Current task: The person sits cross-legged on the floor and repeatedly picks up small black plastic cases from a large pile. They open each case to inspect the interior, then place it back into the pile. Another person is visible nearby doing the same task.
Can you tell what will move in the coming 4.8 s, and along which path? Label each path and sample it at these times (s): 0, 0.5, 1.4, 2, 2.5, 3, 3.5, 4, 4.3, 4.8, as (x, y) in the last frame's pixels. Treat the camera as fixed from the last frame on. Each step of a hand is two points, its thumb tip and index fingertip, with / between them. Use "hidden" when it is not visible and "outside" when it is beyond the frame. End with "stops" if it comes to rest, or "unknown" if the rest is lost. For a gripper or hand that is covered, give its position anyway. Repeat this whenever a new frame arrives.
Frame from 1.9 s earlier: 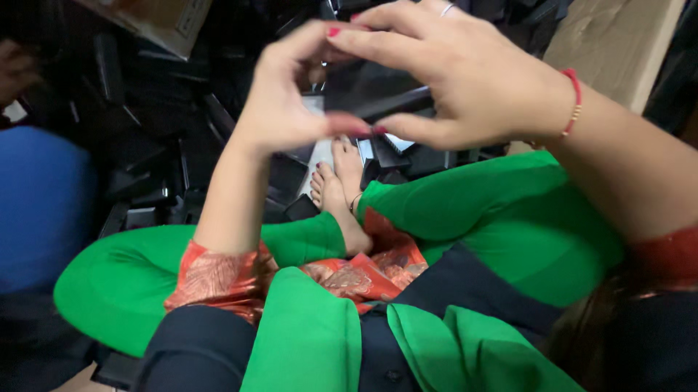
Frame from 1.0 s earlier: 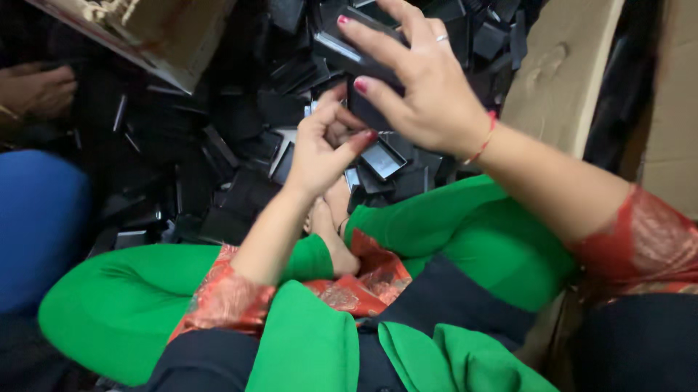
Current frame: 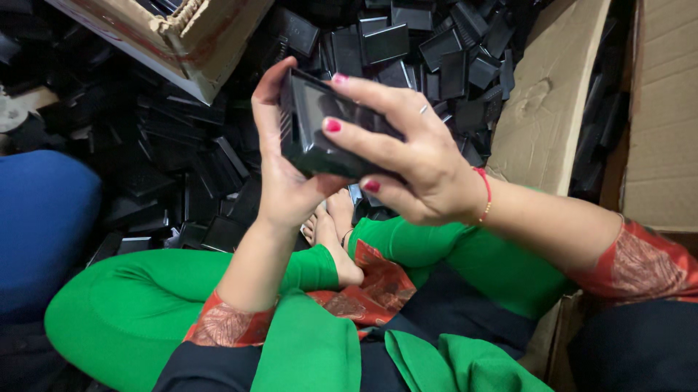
black plastic case lid: hidden hidden hidden hidden (374, 150) (384, 81) (399, 97) (389, 97) (386, 92) (393, 106)
right hand: (374, 177)/(338, 120) (363, 186)/(330, 126) (418, 119)/(438, 55) (395, 125)/(384, 73) (382, 175)/(350, 110) (409, 88)/(413, 75) (449, 69)/(453, 67) (433, 67)/(436, 64) (420, 81)/(422, 59) (411, 84)/(420, 64)

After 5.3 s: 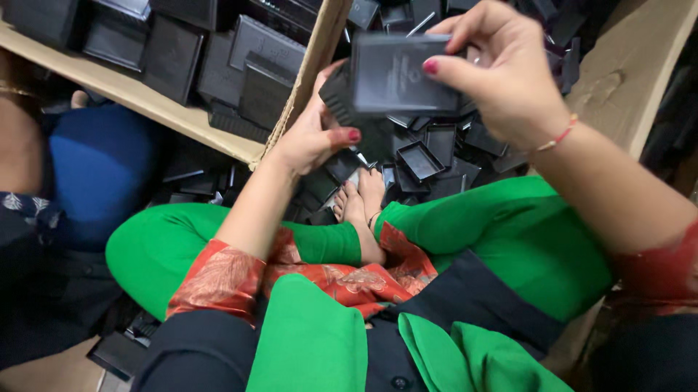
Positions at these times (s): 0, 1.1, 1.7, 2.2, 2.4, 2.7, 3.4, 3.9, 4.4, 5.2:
cardboard box of black cases: (191, 63) (191, 63) (191, 63) (191, 63) (191, 63) (191, 63) (290, 1) (370, 2) outside outside
black plastic case lid: (406, 74) (462, 15) (393, 57) (382, 99) (354, 150) hidden hidden hidden hidden hidden
black ribbed case half: (358, 114) (386, 77) (383, 68) (376, 105) (351, 155) hidden hidden hidden hidden hidden
left hand: (355, 136)/(344, 64) (375, 99)/(356, 28) (400, 92)/(371, 8) (370, 112)/(328, 34) (373, 175)/(312, 127) outside (257, 73)/(204, 34) (321, 35)/outside (305, 107)/(301, 97) (326, 175)/(340, 135)
right hand: (429, 70)/(450, 50) (430, 74)/outside (418, 92)/(397, 19) (389, 136)/(375, 61) (376, 176)/(342, 119) (363, 48)/outside (373, 72)/(387, 50) (434, 44)/(452, 37) (414, 76)/(404, 58) (369, 170)/(370, 153)

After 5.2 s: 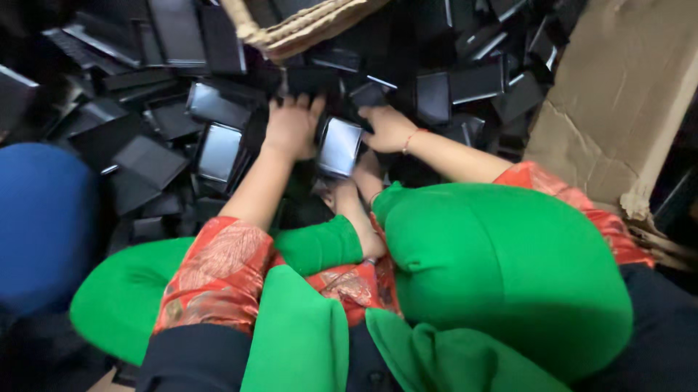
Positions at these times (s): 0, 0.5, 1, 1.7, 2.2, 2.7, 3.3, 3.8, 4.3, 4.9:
black plastic case: (339, 147) (326, 102) (299, 97) (257, 112) (227, 114) hidden hidden hidden hidden hidden
black plastic case: hidden hidden hidden hidden hidden hidden (326, 116) (310, 140) (270, 85) (262, 103)
left hand: (311, 148)/(317, 98) (294, 120)/(288, 39) (284, 118)/(284, 27) (221, 148)/(205, 26) (165, 196)/(142, 63) (306, 146)/(302, 114) (291, 109)/(296, 89) (249, 106)/(287, 63) (244, 111)/(223, 17) (254, 125)/(247, 37)
right hand: (357, 137)/(355, 116) (369, 92)/(320, 44) (321, 144)/(234, 63) (319, 185)/(239, 97) (333, 118)/(291, 123) (392, 51)/(401, 33) (378, 137)/(370, 123) (309, 122)/(281, 66) (300, 145)/outside (291, 149)/(216, 67)

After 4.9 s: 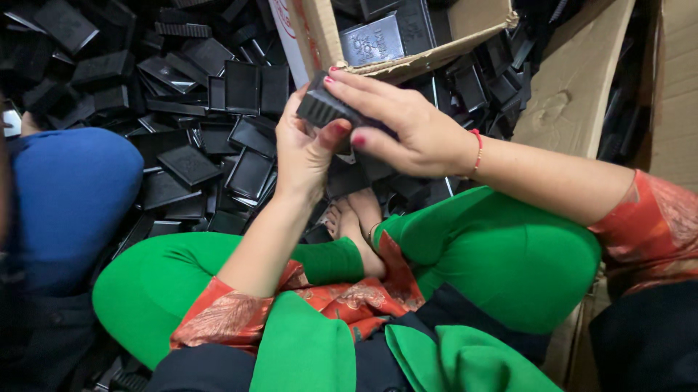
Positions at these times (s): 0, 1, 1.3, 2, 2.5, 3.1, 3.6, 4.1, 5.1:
black plastic case lid: hidden hidden hidden (358, 202) (357, 204) (355, 221) (357, 133) (345, 89) (334, 119)
black ribbed case half: hidden hidden hidden hidden hidden (267, 100) (294, 155) (344, 116) (330, 134)
left hand: (336, 123)/(326, 79) (290, 103)/(280, 98) (290, 192)/(297, 161) (277, 99)/(248, 58) (289, 153)/(278, 140) (298, 117)/(260, 100) (292, 125)/(289, 115) (327, 137)/(348, 93) (323, 143)/(297, 83)

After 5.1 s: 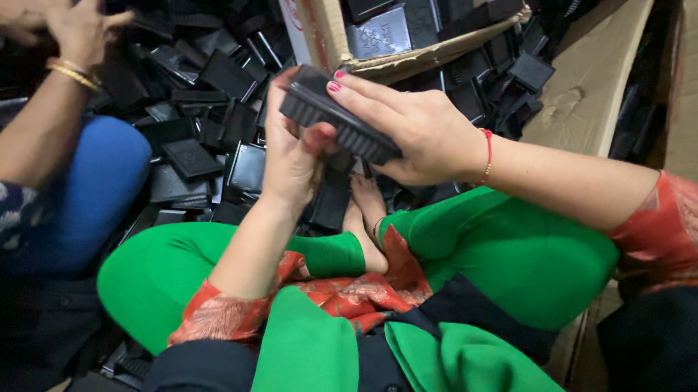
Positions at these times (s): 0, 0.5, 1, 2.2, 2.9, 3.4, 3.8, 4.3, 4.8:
black plastic case lid: (340, 109) (436, 90) hidden hidden hidden hidden hidden hidden hidden
black ribbed case half: (336, 124) (432, 94) hidden hidden hidden hidden hidden hidden hidden
black plastic case: hidden hidden hidden (349, 181) (356, 101) (349, 93) (343, 101) (342, 138) hidden
left hand: (328, 133)/(304, 72) (236, 131)/(248, 61) (334, 127)/(331, 124) (335, 158)/(359, 169) (349, 133)/(339, 82) (360, 136)/(308, 58) (353, 139)/(301, 71) (347, 150)/(298, 101) (303, 92)/(314, 79)
right hand: (364, 165)/(337, 87) (441, 100)/(436, 68) (455, 104)/(460, 94) (392, 141)/(392, 112) (378, 120)/(361, 43) (373, 130)/(347, 64) (371, 144)/(336, 83) (380, 172)/(346, 109) (456, 85)/(452, 62)

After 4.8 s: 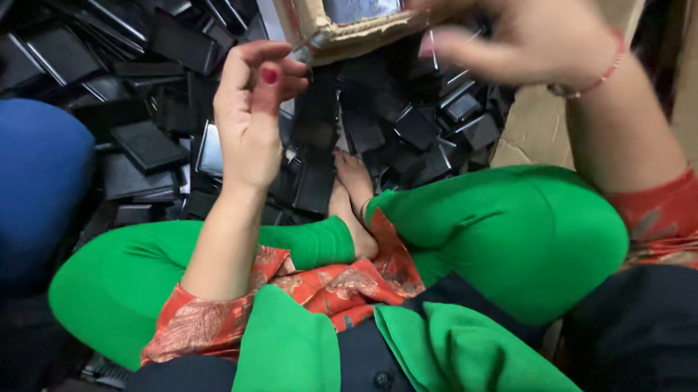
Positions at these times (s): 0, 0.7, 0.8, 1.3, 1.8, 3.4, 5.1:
cardboard box of black cases: (344, 22) (344, 22) (344, 22) (344, 22) (344, 22) (366, 19) (357, 27)
black plastic case half: hidden (328, 147) (331, 144) (316, 149) (333, 121) hidden hidden
black plastic case lid: hidden hidden hidden (358, 90) (345, 103) hidden hidden
left hand: (270, 69)/(283, 50) (341, 147)/(314, 141) (339, 128)/(316, 121) (315, 137)/(315, 133) (332, 115)/(320, 100) (369, 131)/(300, 54) (349, 142)/(295, 72)
right hand: (446, 56)/(443, 27) (342, 167)/(333, 156) (339, 149)/(332, 144) (356, 114)/(351, 69) (370, 125)/(351, 101) (380, 25)/(411, 11) unknown

